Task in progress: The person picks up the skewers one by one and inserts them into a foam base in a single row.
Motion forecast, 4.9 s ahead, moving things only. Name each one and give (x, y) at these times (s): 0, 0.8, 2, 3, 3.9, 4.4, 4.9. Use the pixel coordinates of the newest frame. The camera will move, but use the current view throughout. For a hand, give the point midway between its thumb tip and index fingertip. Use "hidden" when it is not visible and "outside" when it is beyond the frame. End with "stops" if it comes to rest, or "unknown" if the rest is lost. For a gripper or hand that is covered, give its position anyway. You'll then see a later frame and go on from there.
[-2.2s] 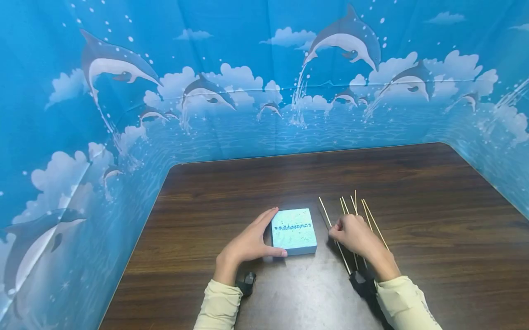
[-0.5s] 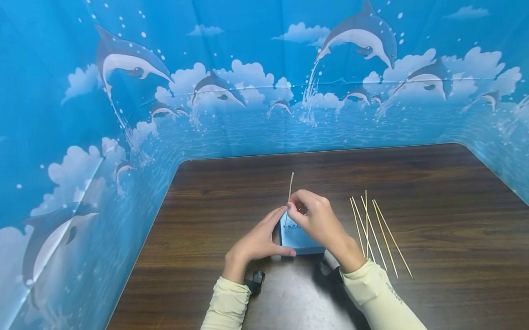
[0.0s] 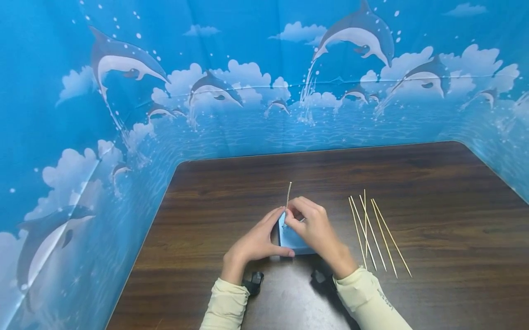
thin wooden skewer: (373, 232) hidden (374, 239) (370, 220) (323, 199) (304, 198) (301, 199)
right hand: (282, 212) (329, 198) (359, 213) (362, 202) (320, 191) (304, 195) (300, 196)

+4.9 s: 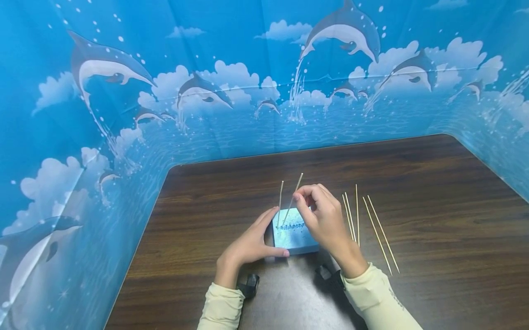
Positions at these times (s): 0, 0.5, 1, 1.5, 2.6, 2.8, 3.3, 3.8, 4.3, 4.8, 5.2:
thin wooden skewer: (378, 236) (378, 236) (378, 236) (378, 236) (378, 236) (378, 235) (382, 234) (377, 208) (328, 192) (301, 200) (296, 202)
right hand: (290, 196) (286, 200) (285, 203) (300, 197) (368, 211) (369, 211) (370, 213) (369, 187) (327, 186) (300, 194) (295, 196)

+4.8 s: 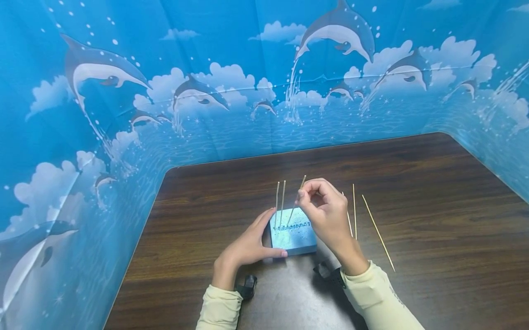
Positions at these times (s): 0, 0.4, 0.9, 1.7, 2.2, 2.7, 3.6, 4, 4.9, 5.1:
thin wooden skewer: (379, 233) (379, 233) (379, 233) (379, 233) (379, 233) (379, 233) (382, 230) (378, 224) (316, 196) (306, 197)
right hand: (296, 194) (291, 197) (288, 199) (291, 195) (353, 186) (362, 199) (363, 207) (359, 203) (318, 185) (310, 188)

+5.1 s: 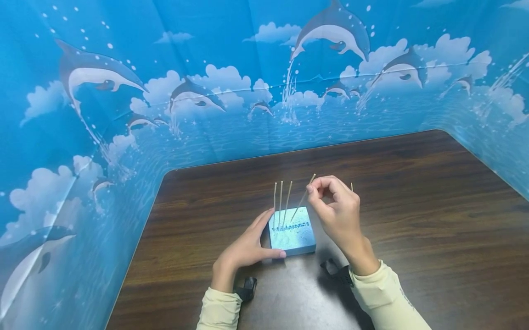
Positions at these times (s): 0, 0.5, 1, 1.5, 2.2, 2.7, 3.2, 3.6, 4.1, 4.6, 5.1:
thin wooden skewer: (303, 198) (298, 201) (296, 202) stops
thin wooden skewer: (354, 218) (354, 218) (354, 218) (354, 218) (354, 218) (354, 218) (354, 218) (354, 218) (355, 219) (362, 212) (360, 195)
right hand: (306, 189) (299, 193) (299, 193) (295, 195) (291, 198) (319, 182) (355, 190) (350, 202) (349, 203) (352, 204) (355, 183)

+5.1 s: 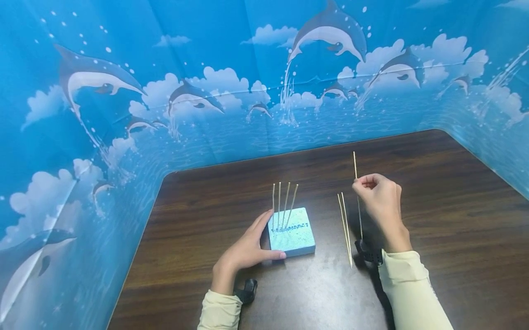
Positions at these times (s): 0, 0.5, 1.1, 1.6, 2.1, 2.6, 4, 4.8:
thin wooden skewer: (358, 195) (314, 189) (299, 199) (295, 203) stops
right hand: (353, 184) (315, 189) (299, 200) (294, 205) (294, 205) (336, 180) (341, 207) (343, 210)

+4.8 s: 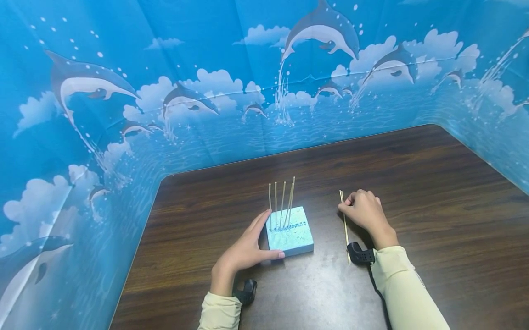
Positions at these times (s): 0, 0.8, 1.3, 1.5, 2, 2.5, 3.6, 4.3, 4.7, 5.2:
thin wooden skewer: (345, 225) (335, 196) (305, 195) (302, 196) (297, 199) (295, 202) stops
right hand: (340, 208) (334, 180) (305, 187) (302, 188) (296, 192) (295, 196) (321, 182) (335, 194) (334, 202) (336, 206)

